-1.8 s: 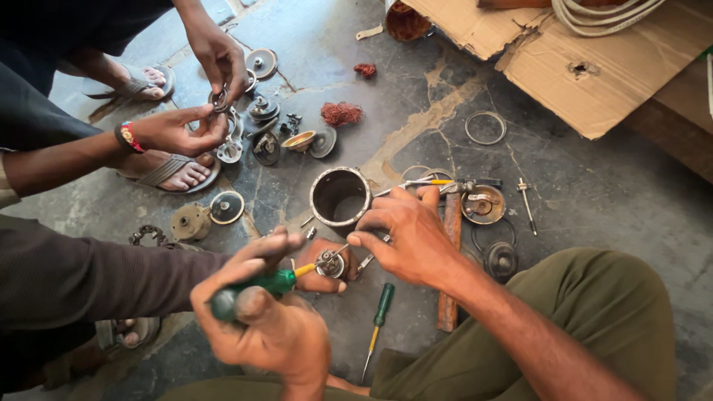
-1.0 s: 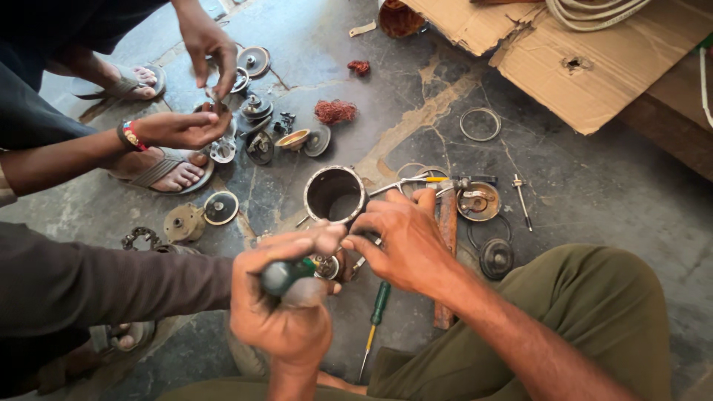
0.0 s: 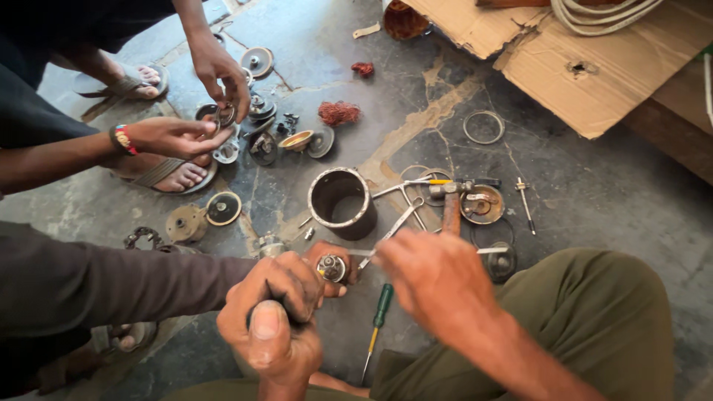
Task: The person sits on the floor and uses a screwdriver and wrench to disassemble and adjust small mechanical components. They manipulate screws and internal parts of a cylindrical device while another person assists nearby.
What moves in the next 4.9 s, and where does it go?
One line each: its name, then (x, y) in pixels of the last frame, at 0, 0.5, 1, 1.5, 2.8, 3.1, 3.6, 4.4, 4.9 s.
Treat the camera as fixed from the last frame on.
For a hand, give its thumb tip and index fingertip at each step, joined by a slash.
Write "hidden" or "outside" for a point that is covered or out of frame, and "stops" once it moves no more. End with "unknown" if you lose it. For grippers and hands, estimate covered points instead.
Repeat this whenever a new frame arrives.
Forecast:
large green-handled screwdriver with yellow shaft: (284, 306) (285, 318) (290, 326) (291, 329) (285, 332) (232, 321) (255, 287) (279, 242) (257, 266)
thin silver wrench: (429, 252) (411, 240) (406, 238) (406, 240) (404, 251) (405, 254) (408, 256) (411, 256) (409, 249)
left hand: (264, 311)/(301, 310) (261, 341)/(294, 336) (268, 357)/(300, 347) (271, 371)/(315, 353) (250, 374)/(303, 356) (134, 369)/(211, 342) (171, 294)/(237, 281) (208, 186)/(244, 206) (229, 224)/(240, 233)
right hand: (383, 262)/(388, 254) (376, 274)/(375, 271) (368, 281)/(367, 272) (376, 260)/(376, 252) (388, 261)/(395, 255) (390, 264)/(398, 260) (394, 263)/(403, 261) (396, 265)/(404, 262) (394, 259)/(401, 255)

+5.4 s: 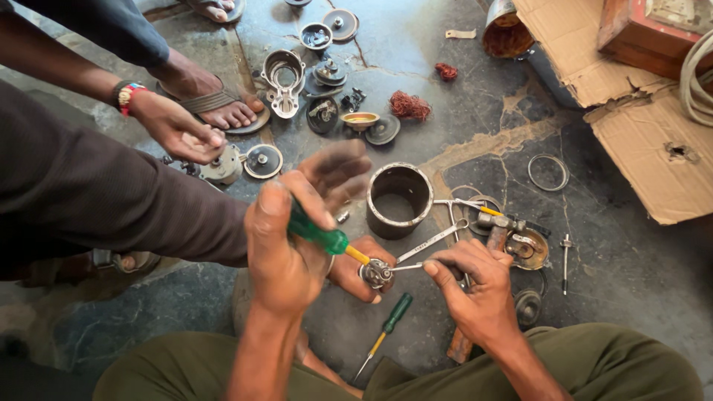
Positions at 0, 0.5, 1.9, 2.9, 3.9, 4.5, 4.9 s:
large green-handled screwdriver with yellow shaft: (326, 238) (296, 252) (283, 261) (285, 263) (290, 264) (287, 252) (292, 246)
thin silver wrench: (443, 263) (448, 264) (486, 259) (438, 224) (433, 214) (441, 244) (480, 268)
left hand: (273, 189)/(328, 212) (220, 212)/(263, 247) (190, 232)/(236, 264) (193, 228)/(237, 263) (201, 221)/(243, 255) (198, 215)/(238, 244) (202, 206)/(244, 233)
right hand: (426, 267)/(434, 268) (432, 266)/(440, 265) (436, 276)/(428, 267) (395, 272)/(414, 250) (404, 298)/(399, 267) (414, 264)/(423, 259) (449, 274)/(456, 263)

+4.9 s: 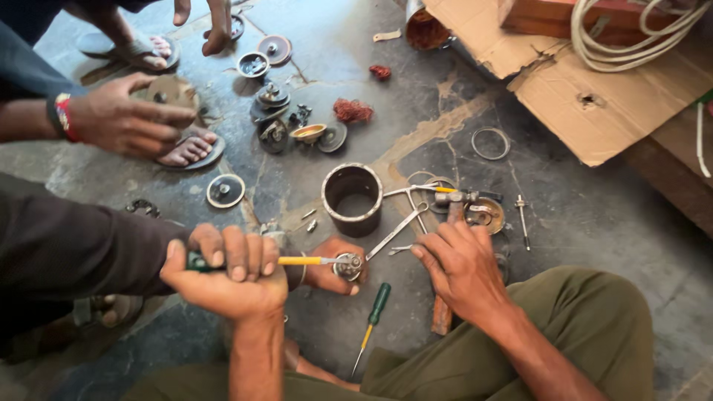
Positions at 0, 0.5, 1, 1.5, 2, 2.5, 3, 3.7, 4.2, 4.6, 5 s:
large green-handled screwdriver with yellow shaft: (263, 262) (265, 260) (265, 267) (269, 266) (263, 267) (223, 294) (195, 347) (235, 299) (286, 286) (273, 279) (199, 291)
thin silver wrench: (440, 243) (452, 223) (438, 219) (442, 227) (399, 231) (399, 240) (458, 256) (422, 243) stops
cylindrical metal motor shaft with pinion gear: (348, 265) (348, 265) (348, 265) (348, 265) (348, 265) (348, 265) (348, 265) (346, 284) (355, 241) (354, 234) (295, 240)
left hand: (167, 243)/(213, 260) (169, 239)/(215, 256) (170, 245)/(215, 262) (170, 245)/(219, 264) (167, 247)/(215, 265) (119, 312)/(200, 309) outside/(128, 395) (89, 347)/(193, 330) (172, 337)/(250, 304) (145, 342)/(238, 301) (82, 345)/(164, 309)
right hand: (417, 255)/(422, 244) (397, 252)/(402, 242) (402, 254)/(386, 248) (408, 261)/(390, 250) (392, 274)/(382, 264) (378, 311)/(374, 297) (402, 294)/(379, 255) (355, 315)/(347, 281) (358, 270)/(363, 241) (337, 271)/(343, 239) (291, 259)/(297, 227)

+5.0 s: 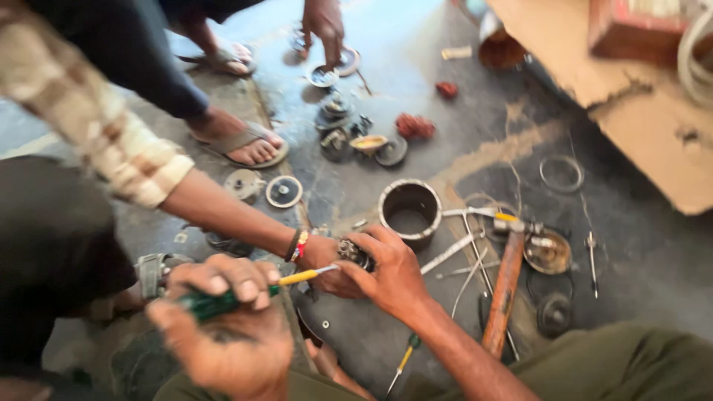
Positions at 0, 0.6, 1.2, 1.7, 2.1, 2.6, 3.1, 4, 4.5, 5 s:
large green-handled screwdriver with yellow shaft: (256, 288) (263, 240) (292, 224) (235, 174) (233, 163) (221, 134) (213, 146) (159, 237) (159, 225) (171, 216)
small green-handled screwdriver with yellow shaft: (410, 350) (406, 310) (402, 280) (399, 292) (398, 292) (400, 294) (403, 293) stops
cylindrical metal motor shaft with pinion gear: (353, 253) (274, 191) stops
left hand: (154, 323)/(224, 300) (219, 232)/(232, 224) (249, 210)/(255, 207) (179, 171)/(216, 168) (165, 169)/(201, 164) (205, 110)/(200, 112) (138, 139)/(192, 134) (8, 266)/(138, 237) (4, 261)/(116, 232) (38, 236)/(137, 216)
right hand: (339, 267)/(348, 236) (415, 320)/(405, 293) (384, 274)/(396, 247) (384, 296)/(389, 268) (390, 297)/(393, 268) (393, 303)/(395, 273) (419, 307)/(438, 276) (400, 299)/(401, 265) (400, 303)/(396, 268) (398, 294)/(400, 266)

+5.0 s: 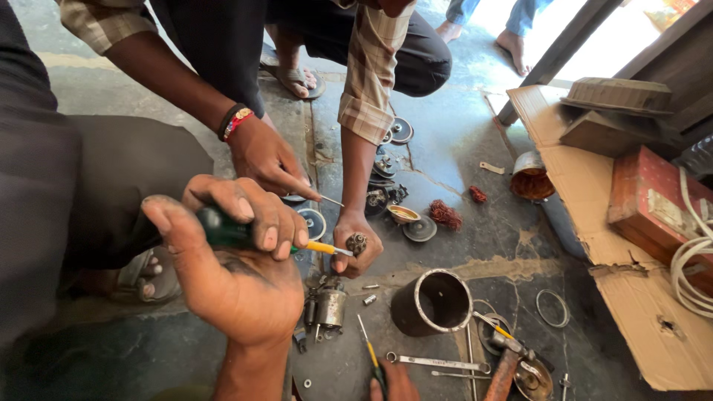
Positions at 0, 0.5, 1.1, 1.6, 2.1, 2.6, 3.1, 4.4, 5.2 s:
large green-handled screwdriver with yellow shaft: (278, 239) (314, 226) (349, 217) (357, 212) (321, 206) (306, 233) (301, 238) (302, 249) (311, 251)
small green-handled screwdriver with yellow shaft: (375, 363) (425, 329) (384, 386) (376, 381) (368, 380) (372, 375) (366, 373) (372, 374) (394, 299)
left hand: (141, 210)/(242, 226) (274, 196)/(308, 207) (340, 208)/(355, 194) (388, 205)/(368, 190) (325, 179)/(328, 185) (284, 216)/(293, 227) (299, 223)/(302, 237) (280, 242)/(291, 250) (290, 241)/(302, 247)
right hand: (366, 366)/(377, 337) (427, 348)/(443, 330) (366, 384)/(382, 367) (370, 379)/(385, 365) (365, 374)/(379, 363) (369, 375)/(382, 363) (365, 373)/(378, 364) (374, 372)/(386, 355) (397, 322)/(405, 297)

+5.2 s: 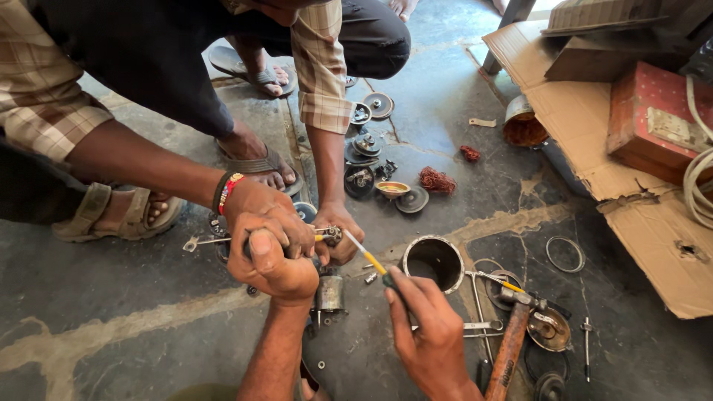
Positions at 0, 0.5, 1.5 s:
right hand: (390, 295)/(393, 269) (386, 290)/(389, 271) (403, 284)/(399, 254)

